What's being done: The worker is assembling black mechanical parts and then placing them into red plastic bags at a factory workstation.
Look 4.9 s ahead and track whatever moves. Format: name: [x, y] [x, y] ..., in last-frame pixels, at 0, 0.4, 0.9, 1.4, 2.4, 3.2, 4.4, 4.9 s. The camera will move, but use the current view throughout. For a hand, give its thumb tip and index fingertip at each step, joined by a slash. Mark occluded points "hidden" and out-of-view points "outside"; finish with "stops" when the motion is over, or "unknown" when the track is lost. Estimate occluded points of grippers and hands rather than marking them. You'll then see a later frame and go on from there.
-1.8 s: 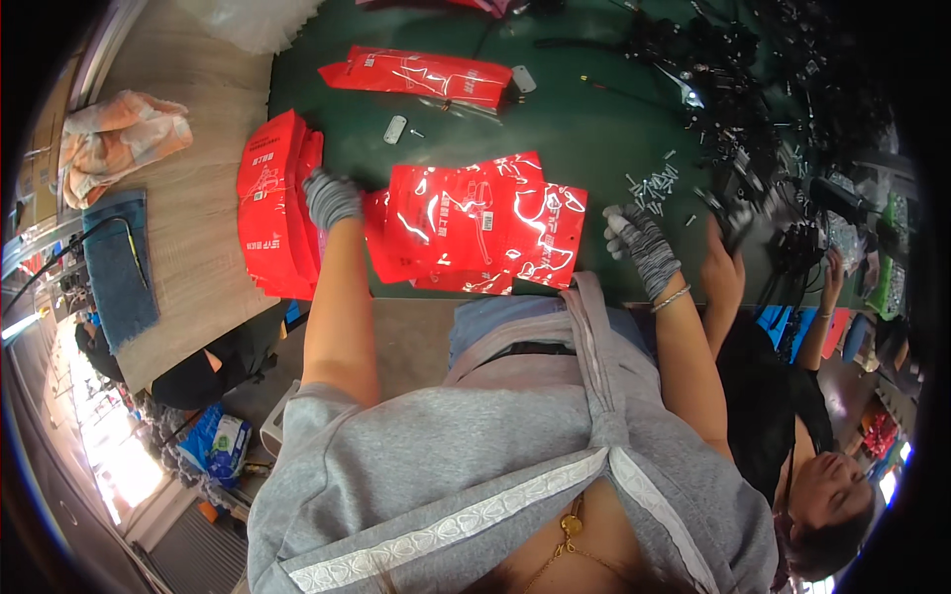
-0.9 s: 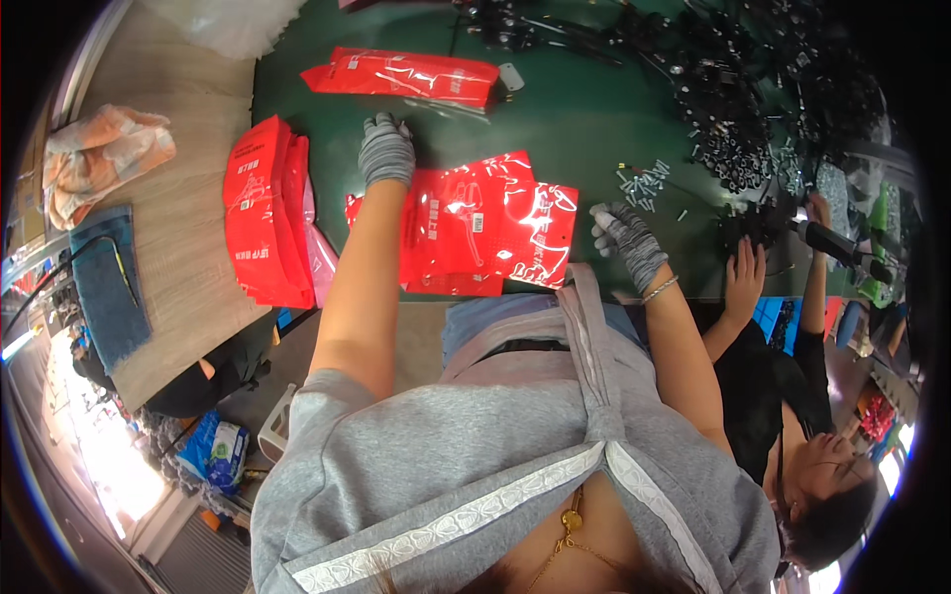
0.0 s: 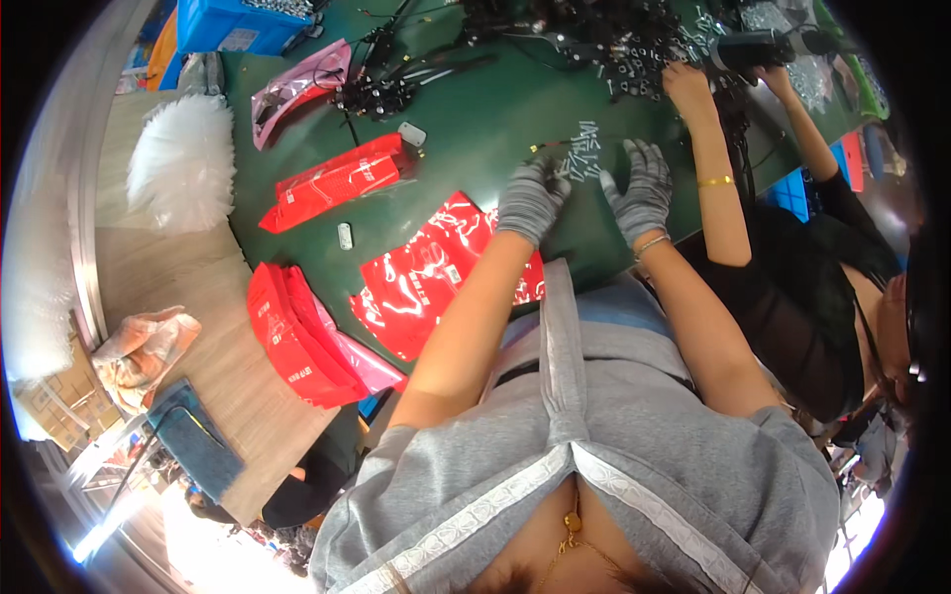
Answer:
black brake lever with cable: [379, 95] [379, 95] [384, 91] [393, 103] [489, 148] [483, 193] [590, 263] [563, 246]
black brake lever with cable: hidden hidden [405, 83] [408, 90] [505, 127] hidden [504, 182] [504, 182]
left hand: [548, 174]/[539, 163] [380, 104]/[343, 97] [382, 83]/[371, 80] [403, 108]/[374, 96] [491, 176]/[459, 138] [425, 187]/[432, 168] [507, 235]/[492, 219] [493, 254]/[490, 244]
right hand: [605, 178]/[626, 146] [565, 203]/[590, 124] [538, 221]/[531, 146] [522, 217]/[514, 200] [550, 142]/[561, 131] [527, 262]/[527, 182] [634, 312]/[644, 301] [601, 283]/[613, 278]

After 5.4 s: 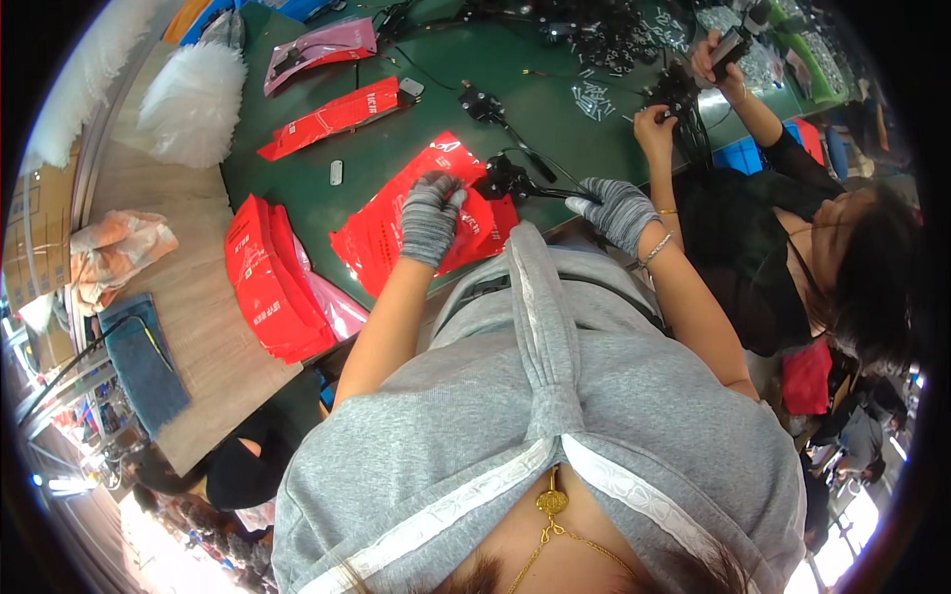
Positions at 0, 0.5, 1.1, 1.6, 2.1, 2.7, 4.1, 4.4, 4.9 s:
black brake lever with cable: [513, 181] [491, 186] [472, 195] hidden hidden hidden hidden hidden hidden
black brake lever with cable: [489, 113] [489, 113] [489, 113] [489, 113] [492, 104] [454, 100] [553, 181] [538, 180] [515, 172]
red plastic bag: [401, 217] [438, 215] [433, 209] [311, 170] [271, 94] stops
left hand: [460, 192]/[456, 181] [447, 182]/[447, 171] [416, 171]/[415, 157] [246, 153]/[255, 147] [378, 106]/[368, 93] [411, 97]/[432, 51] [500, 204]/[485, 192] [487, 193]/[477, 187] [465, 186]/[461, 176]
right hand: [570, 202]/[583, 200] [557, 198]/[554, 179] [521, 193]/[520, 169] [533, 121]/[536, 99] [534, 154]/[539, 140] [534, 158]/[534, 128] [624, 203]/[618, 215] [620, 199]/[616, 218] [613, 185]/[605, 212]

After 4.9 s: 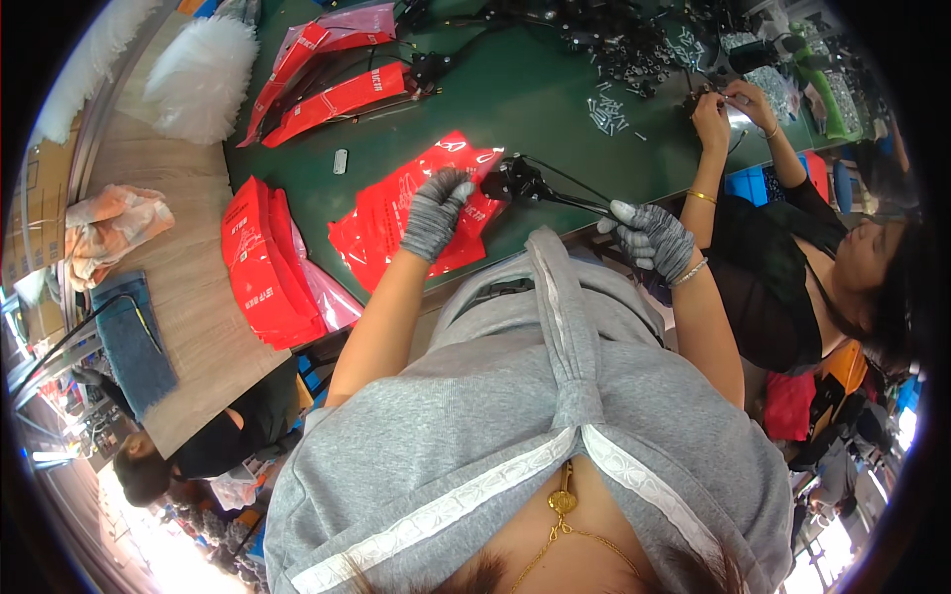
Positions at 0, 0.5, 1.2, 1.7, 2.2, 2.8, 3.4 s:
black brake lever with cable: [523, 181] [520, 178] [559, 212] [352, 127] hidden hidden hidden
red plastic bag: [282, 77] [282, 77] [282, 77] [282, 77] [282, 77] [317, 36] [356, 11]
red plastic bag: [416, 205] [416, 205] [521, 224] [306, 117] [346, 141] [373, 139] [373, 139]
black brake lever with cable: [431, 68] [431, 68] [431, 68] [431, 68] [431, 68] [455, 74] hidden
left hand: [470, 189]/[467, 178] [465, 180]/[460, 169] [528, 195]/[536, 180] [233, 110]/[244, 101] [405, 134]/[398, 128] [333, 63]/[316, 22] [358, 53]/[357, 14]
right hand: [620, 204]/[609, 230] [619, 204]/[609, 230] [579, 219]/[578, 224] [591, 158]/[587, 133] [509, 127]/[498, 101] [486, 97]/[481, 73] unknown

